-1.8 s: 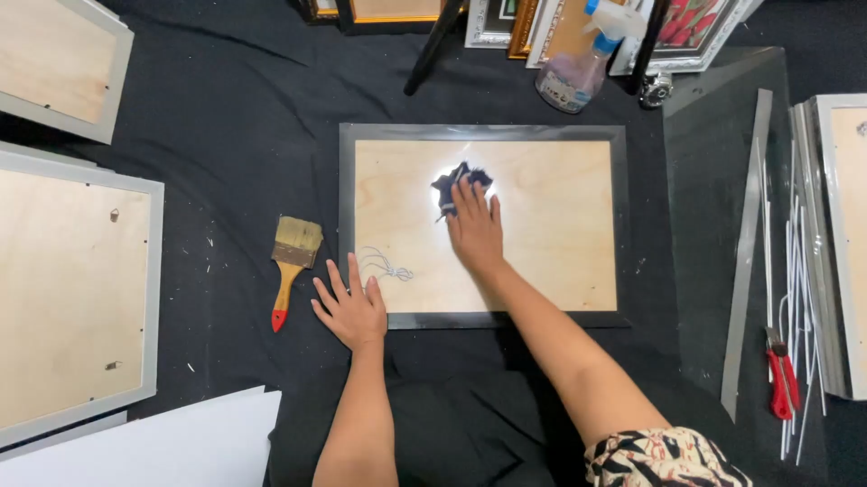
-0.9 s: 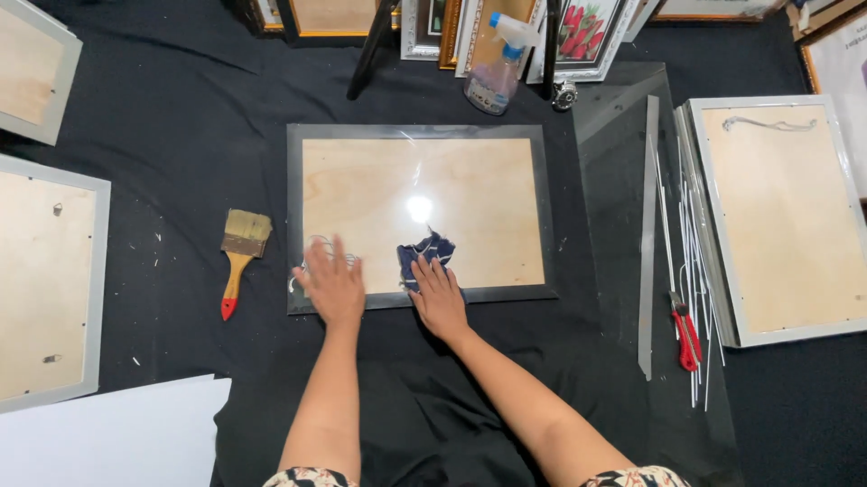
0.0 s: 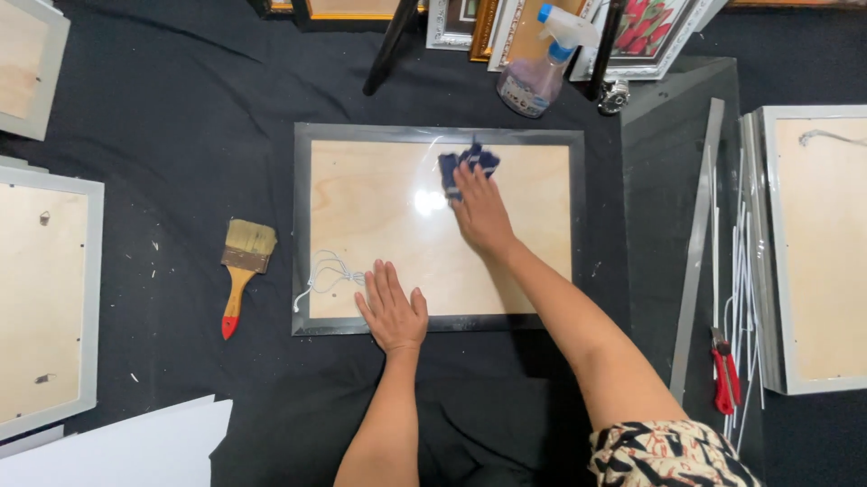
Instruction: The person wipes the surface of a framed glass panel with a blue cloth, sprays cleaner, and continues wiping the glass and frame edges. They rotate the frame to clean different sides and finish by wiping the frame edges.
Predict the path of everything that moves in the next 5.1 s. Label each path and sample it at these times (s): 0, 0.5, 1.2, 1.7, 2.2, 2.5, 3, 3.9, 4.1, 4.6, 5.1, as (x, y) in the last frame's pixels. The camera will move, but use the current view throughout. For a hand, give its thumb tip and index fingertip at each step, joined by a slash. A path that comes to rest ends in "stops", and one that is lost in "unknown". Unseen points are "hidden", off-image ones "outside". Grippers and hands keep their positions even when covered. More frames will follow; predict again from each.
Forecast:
dark blue cloth: (467, 170) (496, 218) (514, 276) (545, 169) (576, 171) (580, 154) (580, 146) (580, 311) (420, 330) (542, 343) (354, 350)
left hand: (415, 290)/(389, 265) (416, 292)/(389, 267) (416, 293)/(389, 270) (417, 295)/(391, 271) (416, 296)/(391, 272) (417, 297)/(393, 272) (417, 296)/(393, 271) (405, 291)/(388, 278) (316, 306)/(294, 297) (312, 304)/(294, 298) (314, 318)/(297, 306)
right hand: (452, 202)/(454, 171) (488, 239)/(482, 209) (508, 303)/(499, 274) (516, 195)/(526, 165) (551, 188)/(564, 163) (553, 172)/(568, 146) (562, 156)/(578, 131) (541, 286)/(572, 273) (401, 328)/(412, 301) (527, 305)/(553, 293) (367, 352)/(360, 322)

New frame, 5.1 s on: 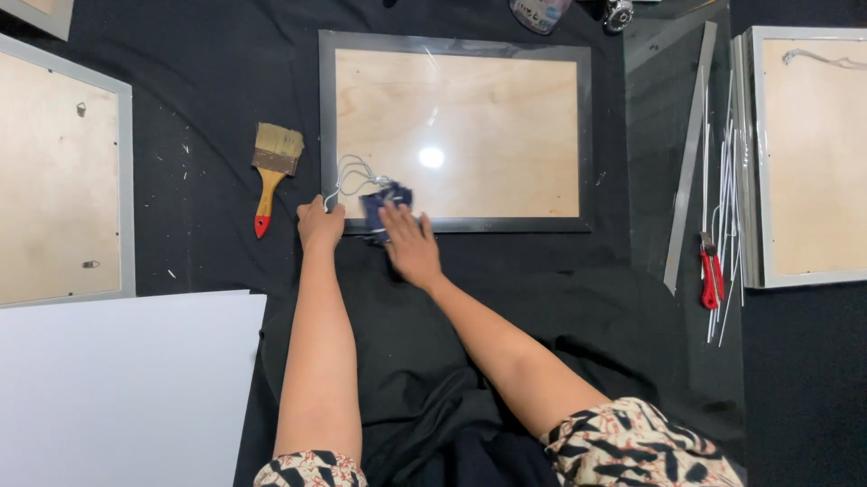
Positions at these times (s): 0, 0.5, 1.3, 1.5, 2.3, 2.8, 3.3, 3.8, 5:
dark blue cloth: (386, 208) (569, 199) (573, 195) (573, 195) (573, 195) (573, 195) (582, 201) (439, 162) (436, 208)
spray bottle with blue nozzle: (540, 12) (539, 8) outside (520, 99) (540, 49) outside (523, 9) stops
left hand: (338, 206)/(319, 200) (369, 213)/(317, 174) (383, 218)/(326, 172) (382, 221)/(325, 177) (384, 222)/(325, 177) (384, 216)/(326, 171) (382, 224)/(327, 176) (382, 224)/(326, 175) (373, 222)/(326, 177)
right hand: (386, 241)/(381, 208) (574, 196)/(585, 185) outside (562, 19)/(564, 11) outside outside (569, 234)/(571, 207) (397, 195)/(390, 172) (438, 234)/(430, 211)

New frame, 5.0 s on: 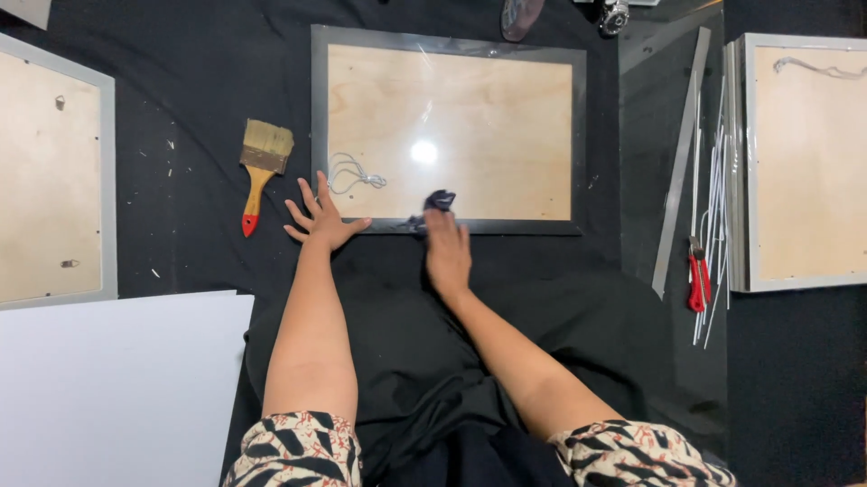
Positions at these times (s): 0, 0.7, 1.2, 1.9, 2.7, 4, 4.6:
dark blue cloth: (435, 208) (504, 217) (512, 216) (338, 202) (307, 62) (411, 62) (352, 121)
left hand: (368, 221)/(320, 173) (367, 221)/(317, 173) (352, 204)/(318, 170) (281, 145)/(276, 140) (320, 153)/(294, 136) (335, 150)/(322, 130) (323, 154)/(305, 136)
right hand: (434, 234)/(427, 210) (483, 236)/(493, 207) (504, 224)/(521, 205) (364, 233)/(342, 217) (342, 119)/(325, 96) (426, 113)/(408, 91) (365, 169)/(346, 148)

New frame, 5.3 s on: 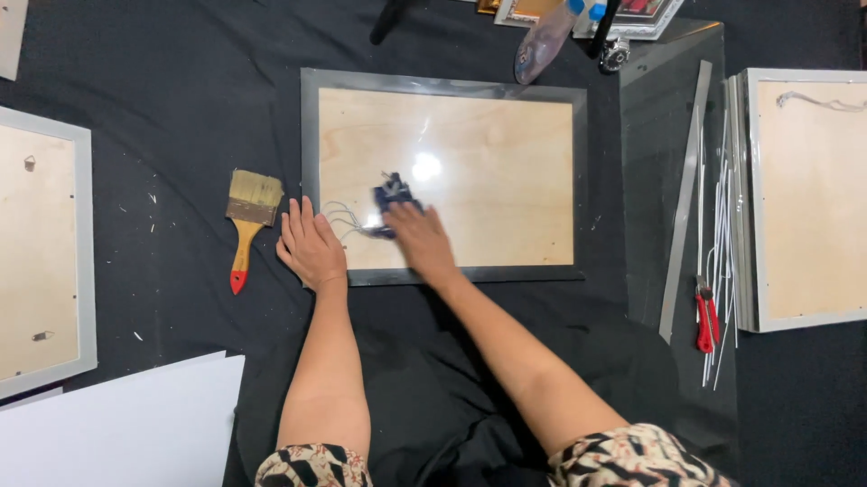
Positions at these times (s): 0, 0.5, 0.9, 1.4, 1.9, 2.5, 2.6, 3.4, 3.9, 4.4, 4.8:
dark blue cloth: (396, 202) (419, 211) (488, 227) (578, 246) (583, 100) (579, 113) (581, 95) (558, 109) (317, 89) (548, 121) (331, 76)
left hand: (319, 215)/(306, 199) (314, 215)/(305, 196) (336, 219)/(308, 200) (455, 246)/(439, 215) (452, 245)/(442, 211) (448, 244)/(439, 210) (448, 245)/(440, 211) (448, 248)/(437, 214) (445, 256)/(435, 235) (444, 246)/(434, 213) (447, 247)/(433, 220)
right hand: (397, 234)/(384, 214) (405, 239)/(399, 220) (490, 244)/(483, 225) (549, 256)/(569, 238) (559, 115)/(566, 88) (563, 130)/(566, 104) (565, 104)/(572, 77) (527, 116)/(546, 92) (309, 124)/(290, 102) (526, 132)/(533, 115) (326, 114)/(306, 89)

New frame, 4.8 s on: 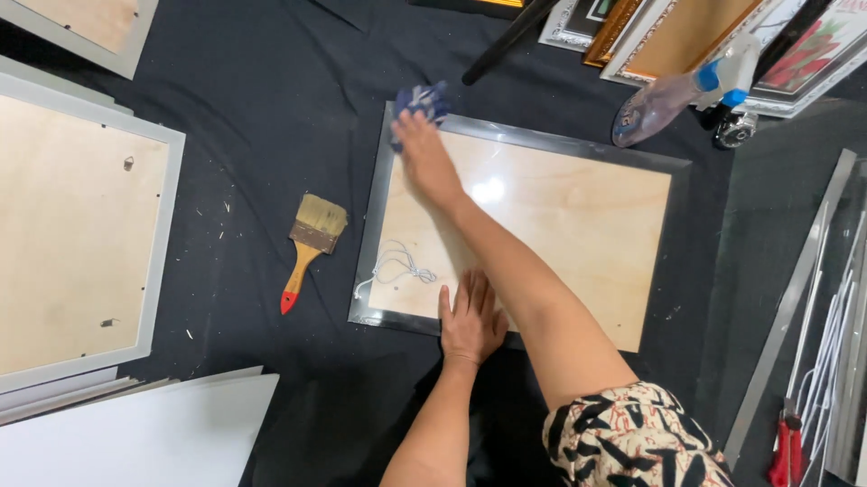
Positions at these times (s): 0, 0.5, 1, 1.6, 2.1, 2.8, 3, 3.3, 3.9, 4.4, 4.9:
dark blue cloth: (419, 112) (387, 157) (384, 315) (533, 328) (508, 312) (558, 322) (513, 321) (545, 337) (539, 315) (548, 315) (543, 334)
left hand: (502, 309)/(494, 279) (505, 314)/(495, 283) (486, 302)/(482, 281) (558, 353)/(550, 324) (533, 324)/(513, 303) (579, 343)/(574, 316) (538, 336)/(529, 304) (555, 345)/(560, 314) (537, 328)/(550, 317) (548, 321)/(557, 318) (547, 340)/(546, 341)
right hand: (405, 148)/(391, 122) (390, 194)/(367, 173) (392, 303)/(376, 287) (641, 329)/(675, 318) (654, 319)/(677, 311) (646, 317)/(677, 308) (646, 319)/(676, 307) (645, 319)/(676, 307) (641, 317)/(676, 306) stops

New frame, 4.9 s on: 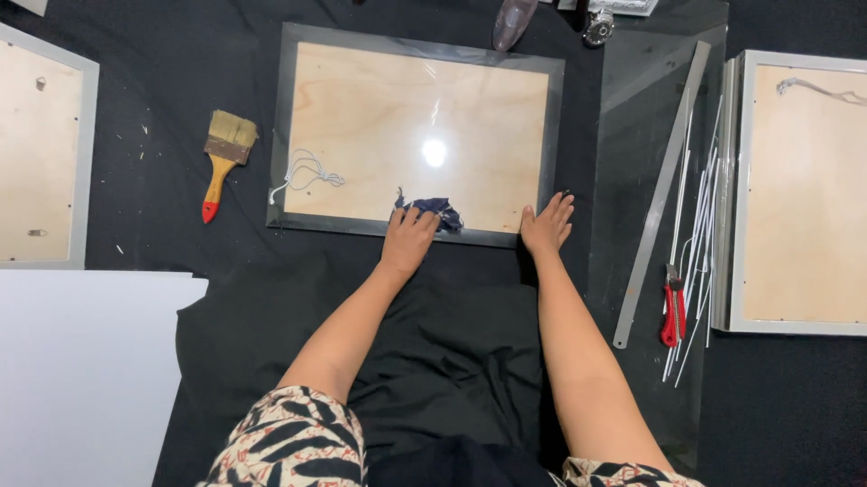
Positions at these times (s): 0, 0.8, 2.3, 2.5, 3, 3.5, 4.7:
dark blue cloth: (431, 214) (410, 180) (374, 205) (459, 225) (447, 225) (536, 155) (505, 85)
left hand: (435, 219)/(434, 220) (409, 183)/(414, 179) (364, 220)/(378, 208) (467, 241)/(477, 225) (460, 260)/(477, 234) (542, 182)/(560, 153) (527, 115)/(532, 81)
right hand: (529, 206)/(560, 195) (530, 206)/(560, 194) (531, 205)/(562, 193) (531, 205)/(562, 193) (584, 186)/(557, 190) (586, 193)/(558, 197) (569, 190)/(558, 202)

